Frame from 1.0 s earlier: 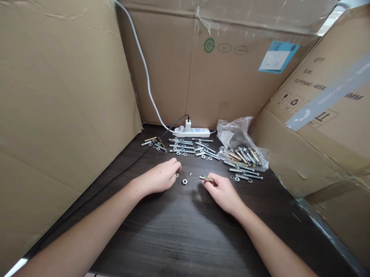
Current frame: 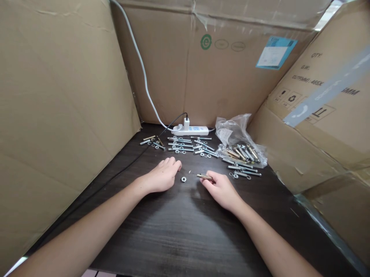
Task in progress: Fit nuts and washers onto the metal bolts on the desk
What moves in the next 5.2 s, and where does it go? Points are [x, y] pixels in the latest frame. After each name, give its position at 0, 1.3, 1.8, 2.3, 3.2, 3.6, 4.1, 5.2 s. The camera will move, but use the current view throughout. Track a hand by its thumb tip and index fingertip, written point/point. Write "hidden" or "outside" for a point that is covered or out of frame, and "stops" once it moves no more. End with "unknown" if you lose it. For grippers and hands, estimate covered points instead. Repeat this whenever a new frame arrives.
silver hex nut: [183, 179] [183, 179] [183, 179] [183, 179] hidden hidden hidden [191, 177]
small spring washer: [190, 172] [190, 172] [190, 172] [190, 172] [198, 178] stops
left hand: [170, 175]/[179, 174] [192, 179]/[196, 181] [193, 182]/[198, 181] [186, 185]/[187, 178] [196, 184]/[198, 180] [196, 185]/[195, 182] [196, 187]/[197, 182] [194, 180]/[196, 180]
right hand: [202, 179]/[210, 186] [202, 183]/[209, 190] [197, 184]/[200, 188] [200, 182]/[199, 182] [200, 178]/[198, 183] stops

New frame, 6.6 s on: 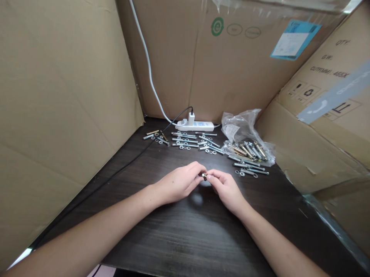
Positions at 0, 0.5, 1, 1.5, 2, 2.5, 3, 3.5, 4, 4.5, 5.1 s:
gold sleeve anchor bolt: [209, 176] [211, 178] [209, 177] [209, 177] [209, 179] [208, 179] [208, 179] [209, 179] [208, 179] [208, 181] [224, 163]
silver hex nut: [203, 175] [204, 177] [204, 176] [205, 176] [204, 178] [204, 179] [203, 179] [204, 179] [204, 180] [205, 180] [220, 160]
left hand: [203, 179]/[206, 176] [203, 180]/[205, 178] [202, 180]/[207, 177] [203, 177]/[202, 177] [199, 185]/[206, 176] [196, 184]/[205, 177] [194, 182]/[205, 174] [195, 182]/[204, 175] [201, 179]/[202, 178] [205, 182]/[202, 181] [198, 174]/[198, 174]
right hand: [205, 175]/[203, 182] [205, 179]/[202, 183] [207, 176]/[205, 182] [207, 175]/[204, 181] [205, 177]/[207, 185] [204, 177]/[206, 184] [204, 177]/[207, 184] [206, 176]/[208, 184] [207, 176]/[210, 186] [207, 177]/[210, 186] [223, 162]/[225, 169]

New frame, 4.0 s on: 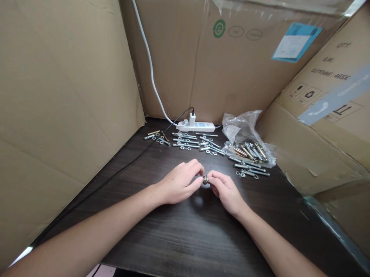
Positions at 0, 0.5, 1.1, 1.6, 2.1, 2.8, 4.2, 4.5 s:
gold sleeve anchor bolt: [209, 180] [209, 182] [225, 163] [254, 146] hidden hidden hidden hidden
silver hex nut: [205, 180] [206, 181] [221, 161] hidden hidden hidden hidden hidden
silver threaded bolt: [261, 173] [261, 173] [261, 173] [261, 173] [261, 173] [256, 174] [222, 171] [222, 166]
silver bolt sleeve: [250, 174] [250, 174] [250, 174] [250, 174] [250, 174] [250, 174] [203, 176] [200, 170]
left hand: [202, 179]/[203, 179] [206, 182]/[203, 182] [199, 175]/[199, 174] [193, 173]/[196, 174] [191, 171]/[193, 175] [192, 172]/[193, 176] [197, 179]/[197, 177] [193, 171]/[194, 171]
right hand: [208, 177]/[211, 186] [208, 177]/[211, 186] [225, 163]/[226, 170] [252, 145]/[251, 146] [258, 164]/[253, 163] [260, 178]/[255, 177] [216, 174]/[218, 174] [218, 170]/[218, 170]

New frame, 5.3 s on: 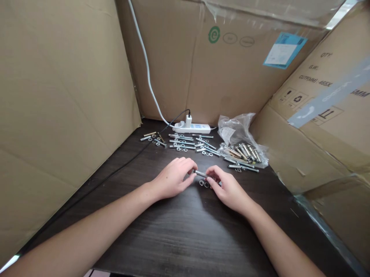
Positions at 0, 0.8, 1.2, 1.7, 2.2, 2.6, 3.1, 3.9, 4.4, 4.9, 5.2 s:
silver threaded bolt: [210, 178] [208, 177] [219, 174] [210, 181] [211, 178] [212, 178] [209, 182] [207, 180] stops
silver bolt sleeve: [200, 174] [203, 176] [221, 175] [212, 181] [213, 178] [214, 177] [211, 182] stops
thin flat washer: [206, 185] [206, 185] [206, 185] [206, 185] [200, 187] [197, 187] [198, 183] [201, 177] stops
left hand: [195, 175]/[196, 174] [200, 178]/[199, 179] [201, 187]/[206, 184] [196, 186]/[197, 184] [199, 189]/[202, 187] [199, 190]/[199, 187] [203, 185]/[201, 185] [201, 180]/[200, 181] [199, 179]/[200, 181] [199, 180]/[199, 181] [198, 177]/[198, 180]
right hand: [208, 180]/[205, 177] [205, 181]/[202, 176] [213, 178]/[214, 182] [207, 188]/[204, 183] [210, 182]/[204, 177] [210, 182]/[206, 176] [207, 185]/[206, 189] [204, 183]/[208, 191] stops

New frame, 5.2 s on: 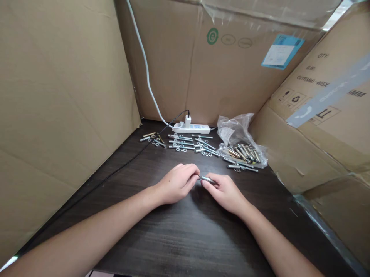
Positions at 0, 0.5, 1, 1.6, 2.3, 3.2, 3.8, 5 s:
thin flat washer: [200, 177] [200, 180] [205, 177] [205, 180] [205, 183] [210, 178] [205, 182] [205, 181]
left hand: [198, 177]/[197, 180] [198, 177]/[197, 180] [199, 184]/[202, 179] [195, 187]/[196, 184] [196, 188]/[197, 184] [198, 180]/[196, 182] [199, 179]/[197, 181] [197, 192]/[191, 185]
right hand: [203, 183]/[208, 191] [201, 185]/[206, 194] [206, 181]/[203, 180] [209, 184]/[204, 181] [207, 186]/[204, 185] [200, 184]/[199, 184] [199, 186]/[196, 187] [203, 182]/[202, 183]

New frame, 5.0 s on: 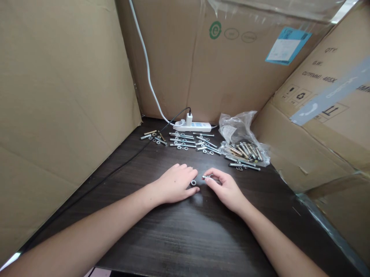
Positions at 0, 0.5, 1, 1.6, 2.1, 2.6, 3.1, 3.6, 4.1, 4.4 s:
silver hex nut: [194, 182] [198, 179] [204, 176] [203, 177] stops
left hand: [199, 190]/[193, 183] [198, 167]/[195, 176] [203, 180]/[205, 178] [199, 182]/[206, 175] [199, 183]/[208, 175] [204, 180]/[198, 186] [206, 181]/[198, 185] [205, 181]/[199, 186] [206, 181]/[199, 184] [200, 181]/[203, 178]

